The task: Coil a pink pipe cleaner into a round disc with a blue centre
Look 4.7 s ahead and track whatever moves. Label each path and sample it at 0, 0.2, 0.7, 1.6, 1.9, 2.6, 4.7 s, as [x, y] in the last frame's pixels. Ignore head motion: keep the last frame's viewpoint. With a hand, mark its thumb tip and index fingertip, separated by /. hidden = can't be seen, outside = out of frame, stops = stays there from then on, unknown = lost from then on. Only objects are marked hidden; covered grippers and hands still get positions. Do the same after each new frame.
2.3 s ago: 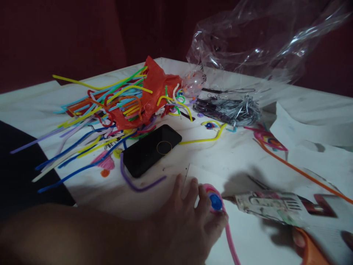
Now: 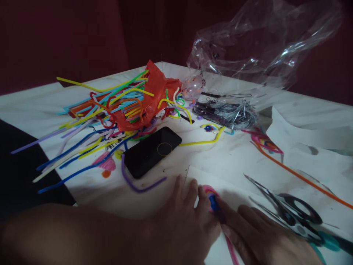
left hand: [220, 252]/[215, 219] [221, 243]/[214, 218] [220, 252]/[220, 213] [222, 262]/[217, 215] [222, 261]/[215, 215] [221, 258]/[215, 216] outside/[216, 215]
right hand: [236, 230]/[216, 193] [232, 224]/[213, 200] [229, 230]/[211, 200] [229, 234]/[214, 198] [227, 236]/[216, 203] [223, 231]/[208, 196] unknown

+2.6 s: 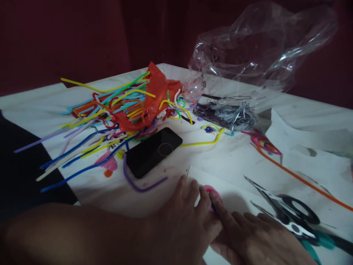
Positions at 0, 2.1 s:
left hand: [220, 257]/[214, 215] outside/[216, 214]

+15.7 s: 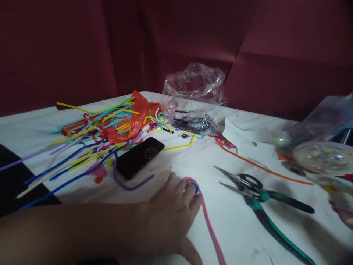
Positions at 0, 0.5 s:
left hand: outside/[195, 198] [202, 235]/[196, 198]

